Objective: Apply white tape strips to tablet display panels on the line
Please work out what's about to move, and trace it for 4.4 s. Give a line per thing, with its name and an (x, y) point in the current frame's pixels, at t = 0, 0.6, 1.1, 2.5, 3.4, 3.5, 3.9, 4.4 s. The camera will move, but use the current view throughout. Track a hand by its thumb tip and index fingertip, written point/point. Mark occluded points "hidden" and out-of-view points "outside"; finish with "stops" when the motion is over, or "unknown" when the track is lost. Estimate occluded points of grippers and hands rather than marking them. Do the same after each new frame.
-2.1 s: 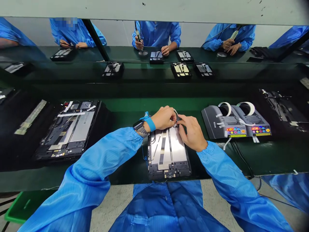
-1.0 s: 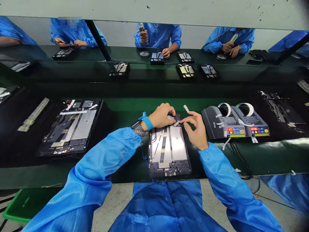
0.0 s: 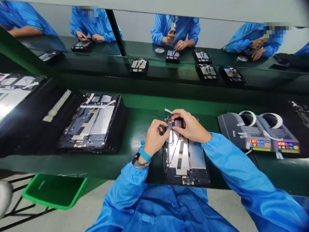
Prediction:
short white tape strip: (168, 111) (168, 112) (165, 112) (166, 112) (170, 111) (169, 111) (171, 114) (175, 125)
left hand: (168, 129)/(168, 127) (169, 130)/(169, 127) (167, 131)/(167, 127) (169, 127)/(168, 126) (169, 127)/(168, 127) (169, 127)/(168, 127) (169, 127)/(167, 123) (170, 127)/(165, 119)
right hand: (175, 127)/(171, 115) (180, 126)/(171, 116) (174, 124)/(168, 117) (175, 122)/(169, 116) (178, 125)/(172, 115) (179, 126)/(172, 116) (177, 126)/(173, 118) (175, 123)/(181, 124)

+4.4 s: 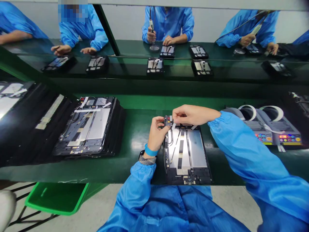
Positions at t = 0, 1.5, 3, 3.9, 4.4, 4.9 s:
right hand: (173, 123)/(180, 123) (172, 127)/(175, 121) (171, 125)/(174, 120) (171, 122)/(178, 117) (171, 123)/(177, 119) (171, 124)/(174, 117)

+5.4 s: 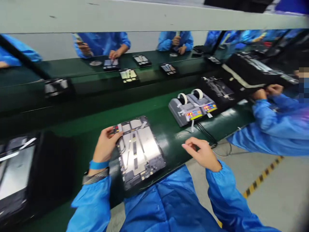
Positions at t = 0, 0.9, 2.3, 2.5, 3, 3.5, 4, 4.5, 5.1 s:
long white tape strip: (193, 126) (194, 127) (127, 138) (122, 134) (117, 135) (120, 136) (124, 136) stops
left hand: (125, 130)/(116, 128) (107, 149)/(102, 147) (112, 144)/(114, 151) (102, 140)/(104, 149) (101, 141)/(104, 149) (110, 139)/(113, 143) (117, 138)/(117, 142) (120, 139)/(117, 143) (120, 140)/(116, 139)
right hand: (186, 143)/(189, 147) (191, 131)/(195, 134) (137, 138)/(147, 134) (136, 125)/(140, 125) (125, 131)/(134, 133) (121, 131)/(134, 133) (127, 131)/(137, 134) (127, 132)/(137, 135) (130, 132)/(140, 135)

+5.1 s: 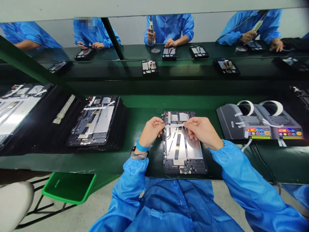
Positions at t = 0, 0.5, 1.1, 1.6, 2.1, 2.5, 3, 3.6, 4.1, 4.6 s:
left hand: (167, 126)/(163, 124) (165, 129)/(164, 122) (165, 129)/(164, 122) (166, 129)/(164, 121) (166, 129)/(164, 121) (168, 130)/(168, 123) (181, 147)/(182, 134) (182, 140)/(183, 128) (177, 137)/(179, 126) (169, 155)/(164, 139)
right hand: (180, 123)/(187, 129) (185, 126)/(187, 130) (188, 125)/(189, 130) (185, 125)/(191, 131) (189, 127)/(190, 130) (187, 126)/(192, 129) (186, 123)/(195, 126) (202, 142)/(203, 137) (202, 145)/(201, 136) (202, 152)/(202, 136)

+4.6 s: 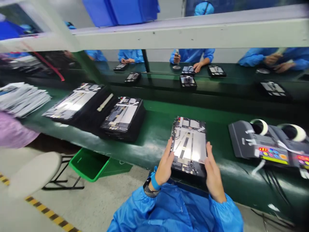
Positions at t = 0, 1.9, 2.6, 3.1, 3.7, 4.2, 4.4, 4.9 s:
tablet display panel with silver back: (189, 146) (120, 111) stops
short white tape strip: (201, 129) hidden (134, 100) stops
short white tape strip: (181, 122) hidden (120, 96) stops
long white tape strip: (187, 130) hidden (121, 102) stops
long white tape strip: (258, 168) (262, 169) (252, 172) (184, 134) (183, 130) stops
right hand: (206, 158)/(208, 144) (271, 173)/(255, 174) (261, 179)/(257, 186) (191, 134)/(196, 142) (189, 127)/(193, 135) stops

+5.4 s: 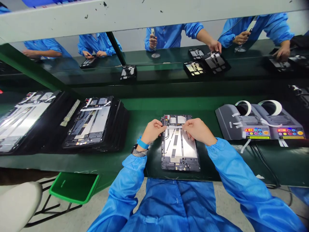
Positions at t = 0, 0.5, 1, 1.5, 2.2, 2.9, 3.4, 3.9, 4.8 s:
left hand: (171, 127)/(161, 126) (170, 129)/(161, 126) (169, 128)/(161, 126) (164, 129)/(163, 124) (165, 129)/(164, 121) (183, 145)/(183, 132) (183, 145)/(182, 132) (182, 143)/(183, 130) (165, 155)/(160, 140)
right hand: (183, 128)/(185, 132) (187, 128)/(188, 133) (184, 128)/(187, 132) (187, 130)/(186, 131) (185, 128)/(187, 128) (180, 122)/(180, 125) (183, 123)/(183, 126) (187, 124)/(185, 124) (198, 150)/(198, 138)

